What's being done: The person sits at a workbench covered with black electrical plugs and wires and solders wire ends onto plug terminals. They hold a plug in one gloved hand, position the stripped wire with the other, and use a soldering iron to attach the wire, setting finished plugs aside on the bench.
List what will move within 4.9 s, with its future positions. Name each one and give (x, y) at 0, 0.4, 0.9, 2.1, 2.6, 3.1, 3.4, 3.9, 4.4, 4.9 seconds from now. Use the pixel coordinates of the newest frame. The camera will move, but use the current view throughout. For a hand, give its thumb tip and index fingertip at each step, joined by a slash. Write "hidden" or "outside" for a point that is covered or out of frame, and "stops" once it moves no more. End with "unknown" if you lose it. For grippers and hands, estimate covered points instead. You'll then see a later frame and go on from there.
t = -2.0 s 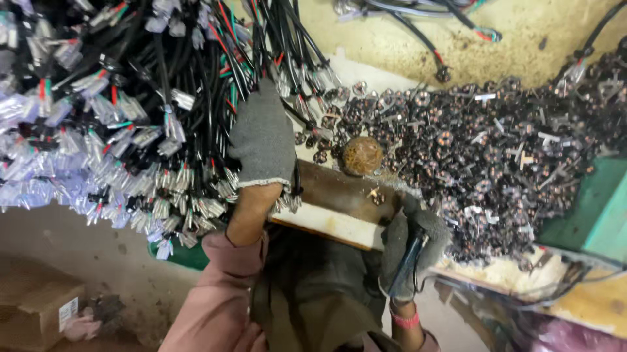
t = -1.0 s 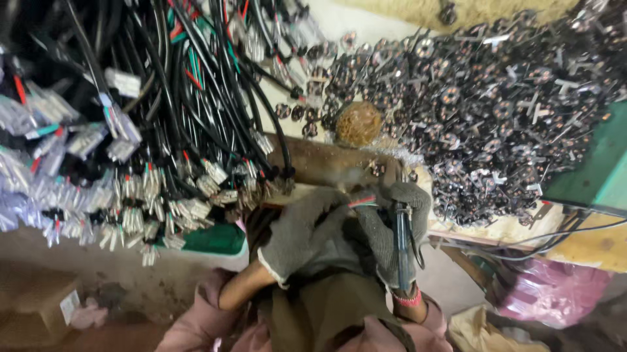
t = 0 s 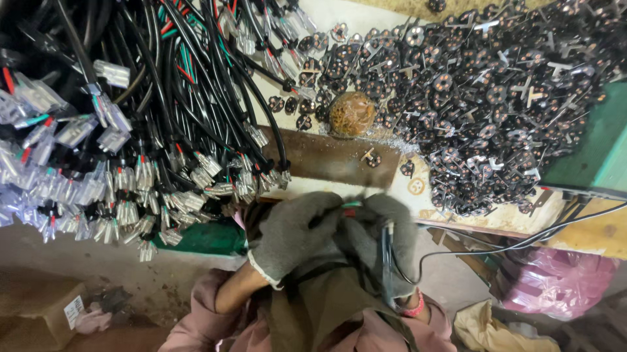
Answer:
blue-handled soldering iron: (387, 252) (400, 235) (407, 231) (392, 233) (385, 236) (388, 234) (383, 236) (392, 231) (429, 221) (355, 232)
black cable with red and green wires: (347, 207) (347, 210) (352, 209) (344, 175) stops
round black terminal plate: (371, 158) (371, 158) (371, 158) (371, 158) (371, 158) (371, 158) (371, 158) (371, 158) (349, 156) (355, 159)
left hand: (337, 216)/(338, 204) (338, 218)/(339, 208) (346, 218)/(347, 207) (339, 184)/(341, 172) (344, 187)/(348, 172) (342, 189)/(348, 172) (342, 192)/(348, 174) (343, 190)/(346, 176) (344, 185)/(341, 182) (348, 186)/(340, 176)
right hand: (351, 225)/(378, 201) (356, 222)/(385, 196) (365, 211)/(387, 197) (368, 217)/(377, 203) (364, 213)/(372, 202) (364, 214)/(373, 202) (363, 218)/(368, 204) (365, 213)/(374, 199) (397, 209)/(403, 183) (347, 215)/(348, 199)

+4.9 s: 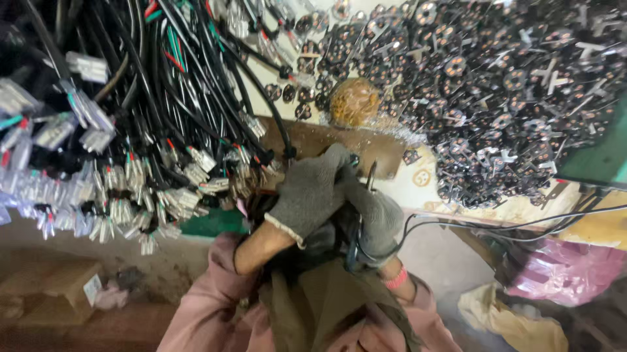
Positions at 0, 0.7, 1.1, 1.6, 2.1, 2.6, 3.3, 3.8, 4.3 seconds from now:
blue-handled soldering iron: (359, 223) (395, 225) (402, 223) (406, 219) (405, 213) (405, 213) (392, 218) (386, 216) (387, 213)
black cable with red and green wires: (351, 168) (347, 174) (350, 188) (352, 190) (346, 180) (356, 180) (336, 168) (354, 171) (357, 173)
round black terminal plate: (354, 160) (350, 162) (346, 162) (344, 165) (340, 158) (344, 159) (332, 152) (356, 167) (360, 170)
left hand: (352, 176)/(343, 166) (344, 191)/(341, 175) (343, 195)/(343, 183) (345, 198)/(348, 187) (337, 190)/(337, 180) (349, 186)/(349, 177) (335, 178)/(332, 171) (346, 178)/(349, 164) (350, 180)/(350, 162)
right hand: (350, 205)/(352, 189) (362, 201)/(386, 187) (366, 209)/(396, 189) (367, 198)/(398, 177) (361, 185)/(385, 169) (363, 186)/(399, 171) (368, 185)/(381, 175) (361, 181)/(382, 170) (355, 182)/(362, 159)

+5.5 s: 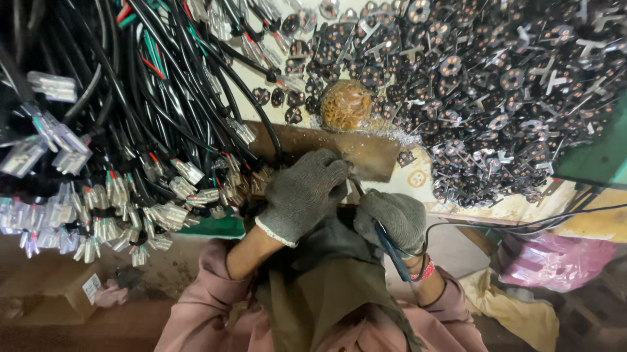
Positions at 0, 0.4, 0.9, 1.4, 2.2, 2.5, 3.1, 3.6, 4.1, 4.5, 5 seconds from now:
blue-handled soldering iron: (384, 237) (385, 231) (391, 228) (385, 229) (389, 228) (389, 228) (395, 226) (391, 231) (411, 226) (420, 230) (394, 218)
black cable with red and green wires: (346, 176) (347, 170) (348, 171) (347, 169) (349, 171) (348, 171) (349, 172) (348, 171) (349, 168) (335, 162) (337, 152)
round black terminal plate: (349, 170) (350, 164) (350, 165) (350, 164) (351, 166) (351, 165) (352, 166) (350, 166) (352, 164) (338, 159) (342, 148)
left hand: (344, 184)/(344, 170) (343, 179)/(342, 169) (343, 181)/(344, 169) (345, 182)/(345, 168) (345, 179)/(342, 169) (345, 175)/(340, 170) (344, 177)/(343, 169) (344, 180)/(342, 169) (342, 174)/(341, 166) (332, 167)/(330, 164) (339, 160)/(333, 149)
right hand: (357, 218)/(365, 202) (359, 213)/(370, 199) (358, 208)/(368, 197) (359, 209)/(370, 195) (361, 210)/(371, 196) (361, 209)/(372, 196) (362, 213)/(372, 199) (362, 215)/(371, 198) (374, 203)/(384, 191) (392, 183)/(401, 172) (360, 171)/(387, 155)

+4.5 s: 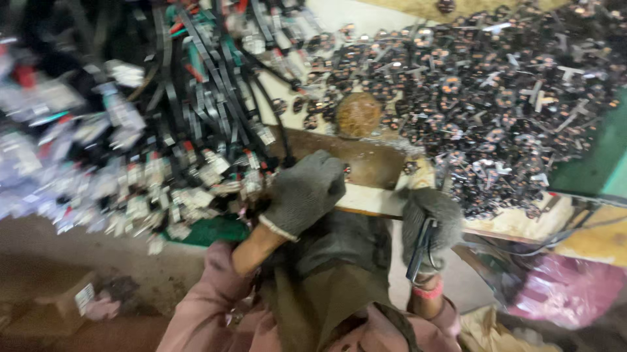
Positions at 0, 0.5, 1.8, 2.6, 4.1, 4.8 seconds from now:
blue-handled soldering iron: (423, 240) (399, 224) (362, 220) (385, 219) (417, 226) (443, 260)
black cable with red and green wires: (265, 98) (265, 98) (265, 98) (265, 98) (175, 60) (349, 195)
round black terminal plate: (409, 167) (409, 167) hidden (377, 166) stops
left hand: (341, 176)/(339, 173) (347, 171)/(343, 160) (340, 176)/(334, 176) (358, 203)/(355, 179) (251, 155)/(222, 123) (343, 203)/(343, 197)
right hand: (396, 195)/(406, 184) (367, 180)/(393, 164) (372, 191)/(367, 171) (383, 190)/(392, 182) (405, 189)/(412, 180) (385, 198)/(391, 184)

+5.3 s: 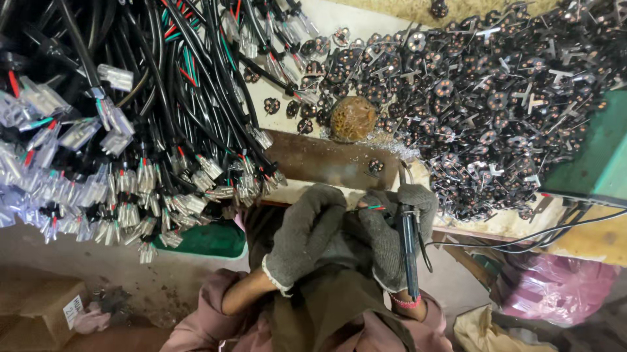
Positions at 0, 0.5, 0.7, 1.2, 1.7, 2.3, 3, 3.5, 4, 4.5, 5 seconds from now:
blue-handled soldering iron: (409, 240) (409, 253) (406, 257) (410, 241) (397, 246) (410, 236) (392, 220) (410, 225) (395, 245) stops
black cable with red and green wires: (359, 207) (356, 210) (362, 213) (355, 209) (342, 208) (357, 210) (324, 148) (348, 179) (355, 180) (358, 185) (359, 183)
round black terminal plate: (375, 166) (375, 166) (375, 166) (375, 166) (375, 166) (375, 166) (370, 174) (361, 176) stops
left hand: (339, 214)/(339, 201) (342, 217)/(344, 201) (345, 218)/(348, 203) (343, 221)/(342, 210) (335, 212)/(336, 200) (344, 221)/(346, 210) (332, 147)/(326, 150) (347, 188)/(341, 182) (351, 188)/(345, 184) (355, 195)/(356, 183) (356, 192)/(355, 182)
right hand: (364, 208)/(383, 201) (358, 215)/(366, 203) (362, 213)/(374, 198) (363, 214)/(387, 197) (354, 220)/(385, 198) (362, 221)/(396, 192) (362, 185)/(387, 176) (368, 213)/(388, 193) (369, 226)/(378, 214) stops

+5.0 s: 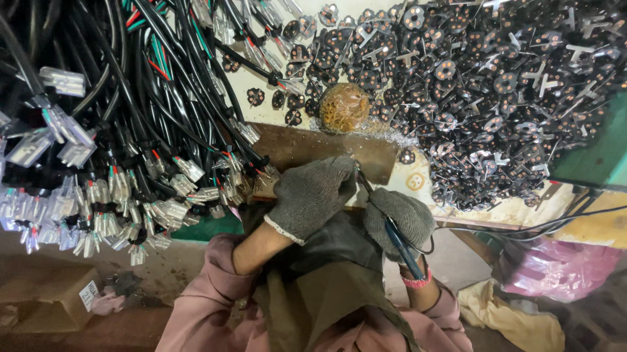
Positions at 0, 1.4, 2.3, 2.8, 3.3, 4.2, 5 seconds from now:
blue-handled soldering iron: (395, 235) (393, 236) (379, 213) (362, 233) (396, 226) (402, 224) (399, 220)
black cable with red and green wires: (354, 174) (354, 174) (346, 171) (345, 170) (351, 192) (350, 187) (311, 101)
round black terminal plate: (357, 166) (357, 166) (351, 167) (348, 168) (352, 178) (348, 169) (297, 86)
left hand: (352, 182)/(350, 172) (354, 189)/(354, 170) (350, 191)/(342, 173) (341, 172)/(332, 169) (342, 201)/(345, 181) (340, 197)/(344, 184) (315, 119)/(312, 114)
right hand: (366, 215)/(378, 203) (371, 211)/(380, 199) (360, 182)/(377, 175) (346, 214)/(355, 203) (359, 208)/(389, 188) (373, 193)/(386, 185) (370, 190)/(398, 183)

